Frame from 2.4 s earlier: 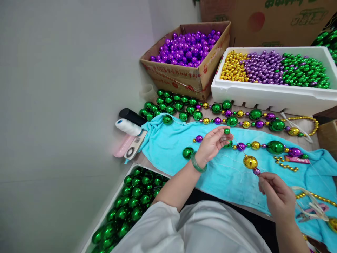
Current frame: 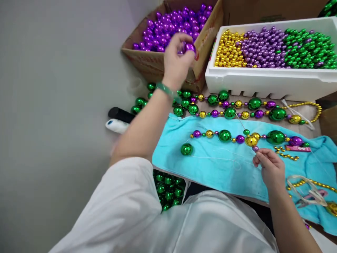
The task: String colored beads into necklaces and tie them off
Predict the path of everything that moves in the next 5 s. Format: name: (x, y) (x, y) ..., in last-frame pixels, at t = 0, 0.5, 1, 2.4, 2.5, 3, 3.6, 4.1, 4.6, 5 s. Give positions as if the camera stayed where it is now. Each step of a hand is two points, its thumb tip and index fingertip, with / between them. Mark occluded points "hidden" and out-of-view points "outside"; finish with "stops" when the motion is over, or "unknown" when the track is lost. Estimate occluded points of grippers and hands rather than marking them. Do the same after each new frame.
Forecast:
long beading needle: (242, 124) (227, 140) (226, 145) (224, 144) (224, 143) (225, 145) (228, 144) (231, 145) (231, 143) (251, 137)
bead strand on clear thread: (251, 141) (243, 154) (243, 157) (240, 157) (240, 157) (240, 157) (240, 155) (238, 154) (236, 158) (238, 157)
small green bead: (246, 132) (234, 148) (234, 152) (232, 151) (232, 151) (232, 152) (232, 150) (233, 149) hidden hidden
shiny purple bead: (190, 49) (210, 134) (213, 133) (213, 133) (213, 132) (214, 134) (219, 137) (226, 140) (232, 151) (242, 153)
left hand: (189, 54)/(190, 43) (206, 136)/(208, 129) (208, 135)/(212, 130) (211, 135)/(209, 131) (210, 134)/(209, 131) (213, 136)/(210, 132) (223, 145)/(213, 127) (232, 149)/(226, 135) (234, 144)/(239, 141) (261, 141)/(270, 142)
right hand: (257, 153)/(257, 153) (252, 167)/(250, 169) (253, 170)/(252, 172) (251, 170)/(250, 172) (251, 170)/(249, 171) (250, 170)/(249, 172) (250, 168)/(249, 169) (248, 165)/(247, 164) (248, 160)/(248, 155) (250, 153)/(246, 149)

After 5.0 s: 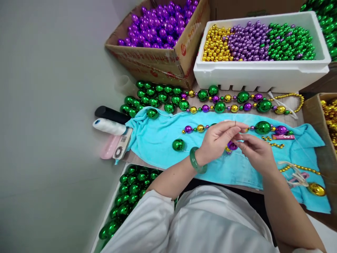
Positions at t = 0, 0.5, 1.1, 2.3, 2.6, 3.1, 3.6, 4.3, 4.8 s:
long beading needle: (235, 126) (237, 123) (257, 122) (245, 125) (248, 123) (235, 123) (233, 127) (238, 125) (234, 129)
shiny purple bead: (232, 145) (239, 141) (245, 146) stops
small gold bead: hidden hidden hidden hidden hidden (219, 97) (217, 101) (248, 141) (245, 143)
large green bead: hidden hidden hidden hidden hidden hidden hidden (177, 102) (166, 105)
left hand: (241, 128)/(250, 129) (240, 105)/(246, 109) (213, 62)/(212, 56) (213, 54)/(212, 51) (221, 49)/(225, 46) (218, 97)/(220, 90) (215, 104)/(215, 96) (181, 104)/(182, 99) (172, 107)/(168, 100)
right hand: (236, 143)/(233, 139) (243, 139)/(241, 139) (258, 139)/(257, 137) (252, 140)/(252, 139) (256, 140)/(254, 139) (249, 145)/(246, 142) (248, 148)/(245, 145) (249, 147)/(249, 146) (248, 148)/(247, 148)

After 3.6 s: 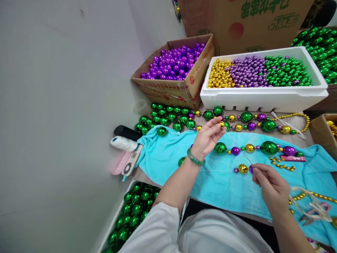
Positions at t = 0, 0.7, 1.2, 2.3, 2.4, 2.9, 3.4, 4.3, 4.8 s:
long beading needle: (239, 148) (244, 146) (239, 149) (230, 154) (231, 154) (233, 155) (240, 159) stops
small gold bead: (222, 124) (254, 163) (252, 165) (247, 170) (246, 170) (246, 169) (248, 167) stops
large green bead: hidden (186, 122) (176, 124) (208, 134) (208, 134) (212, 136) (227, 143) (228, 148) (229, 147)
left hand: (220, 126)/(220, 119) (189, 124)/(190, 120) (180, 126)/(178, 120) (198, 127)/(214, 133) (199, 128)/(215, 134) (204, 130)/(218, 135) (221, 143)/(227, 135) (224, 151)/(227, 138) (224, 150)/(228, 137)
right hand: (254, 171)/(252, 167) (256, 170)/(256, 168) (255, 170)/(254, 170) (251, 176)/(249, 175) (250, 176)/(248, 175) (250, 176)/(248, 174) (251, 172)/(249, 172) (251, 172)/(250, 173) (253, 173)/(252, 173)

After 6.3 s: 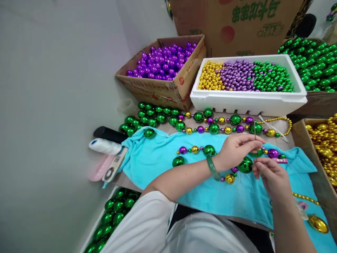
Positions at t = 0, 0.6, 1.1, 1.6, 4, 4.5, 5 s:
long beading needle: (255, 137) (256, 136) (254, 146) (238, 148) hidden (232, 160) (229, 157)
large green bead: (245, 165) (244, 173) stops
small lilac bead: hidden hidden hidden (221, 125) hidden (247, 178) (244, 176)
shiny gold bead: hidden hidden hidden hidden outside (218, 144) (211, 141)
left hand: (264, 144)/(269, 146) (246, 88)/(245, 87) (245, 80)/(245, 81) (220, 122)/(224, 120) outside/(336, 176) (218, 145)/(217, 136) (211, 144)/(209, 134)
right hand: (255, 163)/(253, 162) (261, 165)/(258, 162) (261, 167)/(258, 166) (253, 173)/(251, 170) (254, 166)/(249, 164) (252, 187)/(249, 184) (248, 183)/(245, 182)

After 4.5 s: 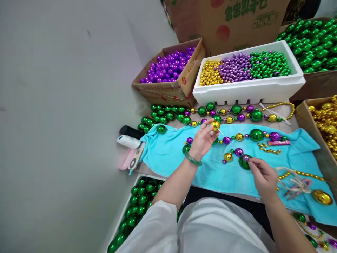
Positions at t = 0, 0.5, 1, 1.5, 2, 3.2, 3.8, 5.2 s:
long beading needle: (231, 143) (228, 141) (228, 144) (229, 142) (233, 145) (251, 137) (244, 132) hidden
small lilac bead: (246, 157) (242, 156) (244, 157) (243, 156) (243, 154) (262, 153) (260, 152) (258, 149)
shiny gold bead: (215, 126) (209, 125) (209, 126) (211, 126) (228, 139) (258, 147) (254, 145) (254, 143)
left hand: (214, 127)/(214, 121) (209, 127)/(208, 120) (208, 126)/(208, 121) (214, 130)/(209, 120) (233, 147)/(220, 121) (255, 72)/(257, 70) (232, 111)/(237, 111) (218, 111)/(220, 105)
right hand: (250, 164)/(248, 163) (247, 161)/(245, 161) (247, 163)/(247, 161) (247, 162)/(246, 161) (246, 159)/(245, 158) (263, 156)/(261, 156) (261, 157)/(261, 157) (258, 156)/(258, 154)

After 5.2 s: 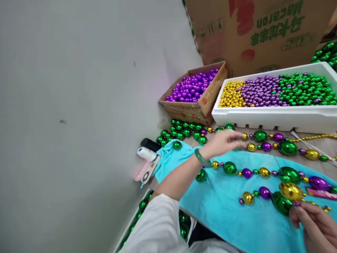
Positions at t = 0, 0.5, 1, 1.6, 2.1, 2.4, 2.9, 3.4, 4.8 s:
long beading needle: hidden (259, 175) (261, 168) (253, 170) (256, 168) (255, 168) (253, 168) (253, 169) (266, 181)
small lilac bead: (297, 203) (284, 201) (283, 198) (283, 209) (289, 209) (288, 209) (286, 209) (287, 209) (286, 201)
shiny gold bead: (291, 192) (275, 192) (275, 187) (272, 196) (277, 195) (277, 196) (275, 196) (275, 196) (276, 191)
small green bead: hidden (266, 182) (266, 174) (261, 181) (266, 180) (265, 181) (264, 182) (264, 182) (268, 183)
shiny purple bead: hidden hidden (236, 131) (239, 151) (240, 156) (239, 154) (237, 153) (238, 155) (261, 175)
left hand: (243, 143)/(246, 136) (199, 99)/(198, 98) (233, 127)/(236, 122) (234, 148)/(239, 147) (236, 150)/(242, 149) (235, 147)/(242, 147) (233, 147)/(240, 148) (235, 148)/(242, 149) (258, 170)/(263, 167)
right hand: (298, 215)/(298, 211) (284, 203)/(281, 203) (286, 204)/(283, 203) (289, 219)/(287, 217) (294, 219)/(292, 217) (293, 219)/(292, 217) (291, 219)/(290, 216) (293, 219)/(291, 217) (283, 206)/(283, 197)

